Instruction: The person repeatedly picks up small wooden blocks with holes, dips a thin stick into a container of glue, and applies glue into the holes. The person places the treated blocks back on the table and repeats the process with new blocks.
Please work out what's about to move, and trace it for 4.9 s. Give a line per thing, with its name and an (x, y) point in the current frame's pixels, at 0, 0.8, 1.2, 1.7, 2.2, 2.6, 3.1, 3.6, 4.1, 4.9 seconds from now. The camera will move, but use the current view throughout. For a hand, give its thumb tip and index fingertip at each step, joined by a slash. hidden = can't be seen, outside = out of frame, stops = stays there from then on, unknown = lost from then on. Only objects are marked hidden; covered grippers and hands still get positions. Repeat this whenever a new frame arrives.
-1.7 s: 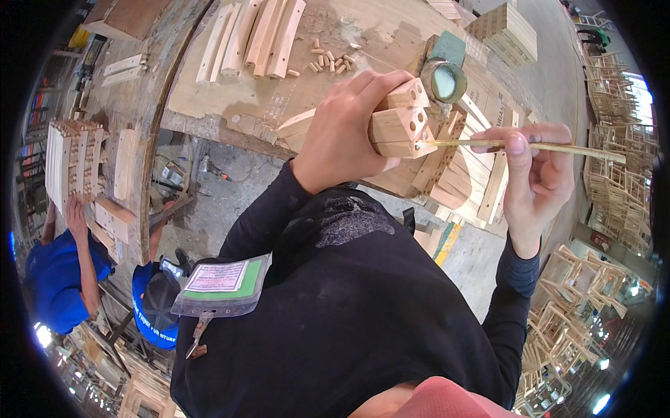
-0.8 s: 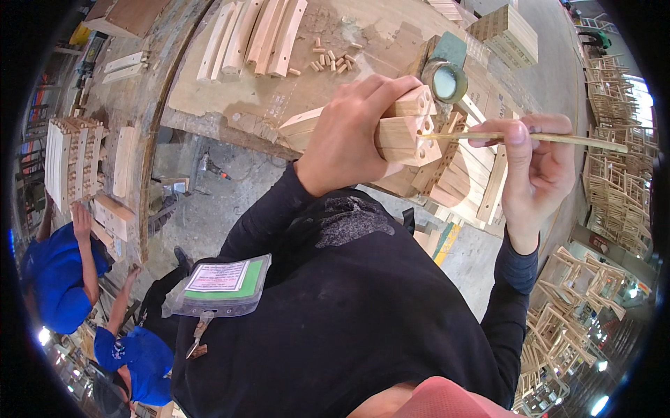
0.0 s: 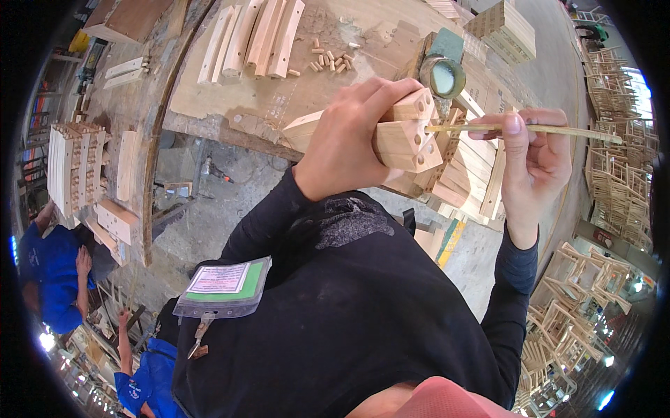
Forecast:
thin wooden glue stick: (526, 127) (532, 143) (502, 96) (484, 105) (490, 109) (519, 126) (515, 126) (519, 121) (519, 130) (502, 114)
bundle of three drilled wooden blocks: (379, 130) (376, 135) (371, 130) (368, 130) (370, 139) (378, 144) (379, 146) (380, 144) (377, 146) (333, 146)
left hand: (400, 154)/(417, 87) (403, 154)/(416, 89) (393, 151)/(405, 89) (386, 150)/(396, 87) (390, 157)/(401, 97) (395, 165)/(410, 106) (398, 167)/(416, 105) (399, 166)/(417, 103) (401, 166)/(417, 104) (380, 160)/(388, 93)
right hand: (508, 118)/(516, 117) (513, 129)/(519, 131) (493, 89)/(494, 91) (476, 97)/(473, 99) (506, 100)/(496, 99) (527, 119)/(524, 118) (505, 118)/(509, 117) (513, 113)/(515, 112) (505, 116)/(510, 119) (485, 99)/(490, 103)

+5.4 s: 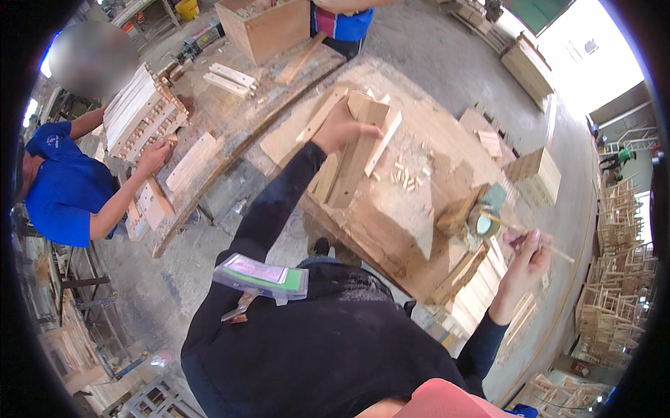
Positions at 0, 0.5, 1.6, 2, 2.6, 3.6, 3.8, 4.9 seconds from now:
thin wooden glue stick: (529, 237) (519, 245) (455, 177) (470, 190) (462, 186) (462, 215) (472, 229) (503, 300)
bundle of three drilled wooden blocks: (351, 146) (347, 123) (336, 116) stops
left hand: (384, 135)/(376, 106) (378, 123)/(357, 91) (286, 245)/(285, 247) (292, 219)/(290, 222) (290, 234)/(286, 238) (292, 244)/(292, 246) (297, 237)/(296, 239) (307, 242)/(304, 240)
right hand: (537, 234)/(529, 237) (527, 243)/(519, 245) (438, 147)/(432, 142) (455, 161)/(449, 155) (449, 159)/(442, 153) (455, 186)/(446, 182) (464, 204)/(456, 198) (505, 293)/(517, 295)

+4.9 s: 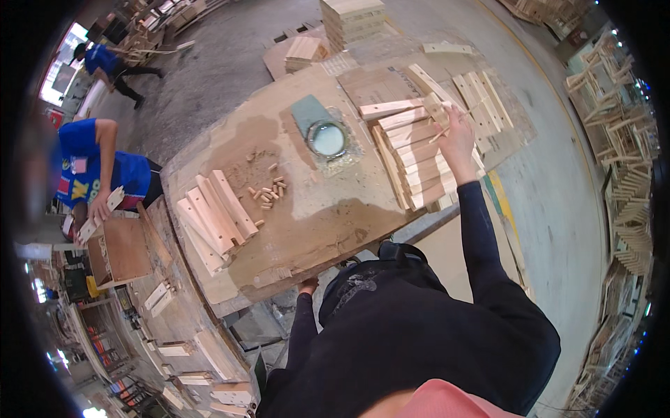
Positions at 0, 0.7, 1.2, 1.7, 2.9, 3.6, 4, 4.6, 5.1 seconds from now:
thin wooden glue stick: (448, 127) (447, 85) hidden hidden (393, 114) (388, 124) (398, 119) (387, 108) (375, 110)
pair of drilled wooden blocks: (434, 94) (432, 79) (432, 84) (425, 81) (316, 205) (310, 210) (316, 211) (293, 225) (292, 235)
left hand: (320, 278)/(318, 278) (320, 284)/(317, 282) (333, 288)/(330, 284) (363, 199)/(336, 178) (343, 204)/(328, 197) (326, 206)/(305, 199) (331, 217)/(309, 204) (317, 234)/(276, 225) (317, 239)/(275, 230)
right hand: (441, 122)/(450, 108) (440, 87)/(442, 74) (439, 83)/(443, 72) (415, 99)/(418, 79) (426, 103)/(397, 102) (378, 119)/(369, 116) (375, 114)/(365, 112) (358, 106)/(349, 105) (352, 108)/(343, 107)

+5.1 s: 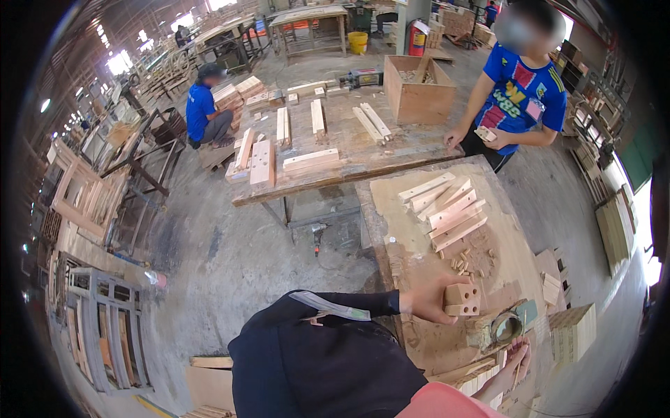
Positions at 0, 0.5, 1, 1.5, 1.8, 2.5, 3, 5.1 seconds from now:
thin wooden glue stick: (519, 364) (516, 372) (522, 358) (508, 361) (499, 356) (506, 352) (514, 360) (522, 365)
pair of drilled wooden blocks: (461, 300) (461, 307) (457, 306) (454, 307) (454, 309) (455, 309) (459, 315) (465, 319)
left hand: (455, 320)/(471, 288) (455, 325)/(474, 296) (454, 325)/(468, 307) (451, 325)/(464, 308) (450, 328)/(463, 308) (450, 328)/(466, 307) (451, 331)/(470, 310) (460, 335)/(481, 319)
right hand: (526, 347)/(525, 340) (523, 356)/(524, 349) (521, 350)/(520, 349) (506, 350)/(505, 353) (500, 348)/(499, 348) (510, 358)/(507, 356) (519, 363)/(514, 360) (517, 358)/(520, 357)

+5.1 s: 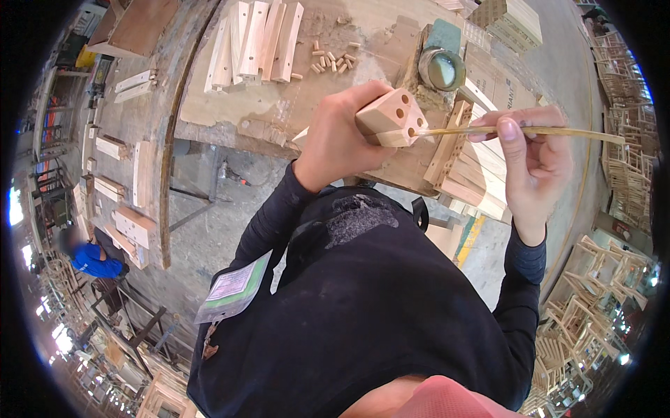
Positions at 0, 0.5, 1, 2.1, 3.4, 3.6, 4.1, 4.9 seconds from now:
thin wooden glue stick: (520, 130) (515, 130) (527, 128) (482, 93) (510, 110) (512, 107) (524, 115) (512, 123)
left hand: (394, 141)/(396, 102) (400, 144)/(400, 104) (397, 141)/(395, 103) (380, 134)/(381, 101) (397, 143)/(404, 113) stops
right hand: (502, 124)/(504, 116) (484, 125)/(487, 122) (506, 116)/(506, 114) (485, 89)/(480, 86) (490, 102)/(494, 100) (493, 100)/(497, 100) (506, 107)/(512, 107) (482, 113)/(488, 110)

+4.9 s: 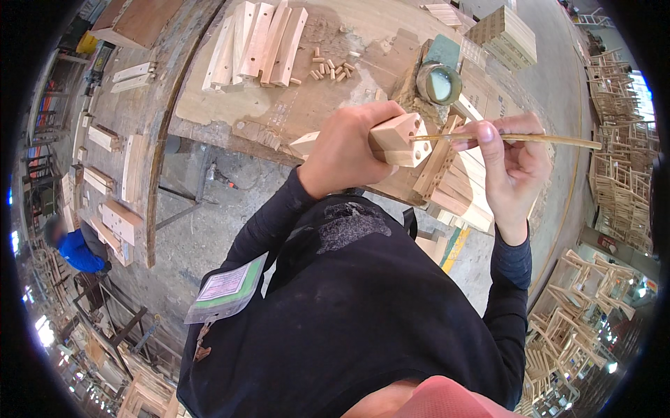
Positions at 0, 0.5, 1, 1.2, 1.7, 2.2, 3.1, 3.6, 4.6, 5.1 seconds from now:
thin wooden glue stick: (507, 137) (511, 135) (545, 128) (529, 147) (438, 127) (457, 120) (490, 126) (473, 113) (504, 113) (511, 151)
pair of drilled wooden blocks: (380, 141) (379, 140) (358, 104) (348, 103) (383, 119) (421, 105) (371, 113) (373, 123) (373, 131) (373, 136)
left hand: (395, 155)/(403, 124) (395, 155)/(402, 125) (382, 127)/(375, 90) (360, 92)/(351, 63) (315, 72)/(340, 70) (388, 120)/(401, 128) (390, 135)/(385, 84) (381, 138)/(380, 93) (385, 151)/(391, 103) (393, 155)/(399, 107)
right hand: (479, 127)/(484, 124) (495, 124)/(499, 123) (554, 128)/(536, 111) (534, 136)/(515, 113) (375, 161)/(411, 82) (414, 109)/(432, 78) (488, 112)/(481, 104) (462, 107)/(465, 106) (515, 113)/(504, 109) (498, 144)/(504, 142)

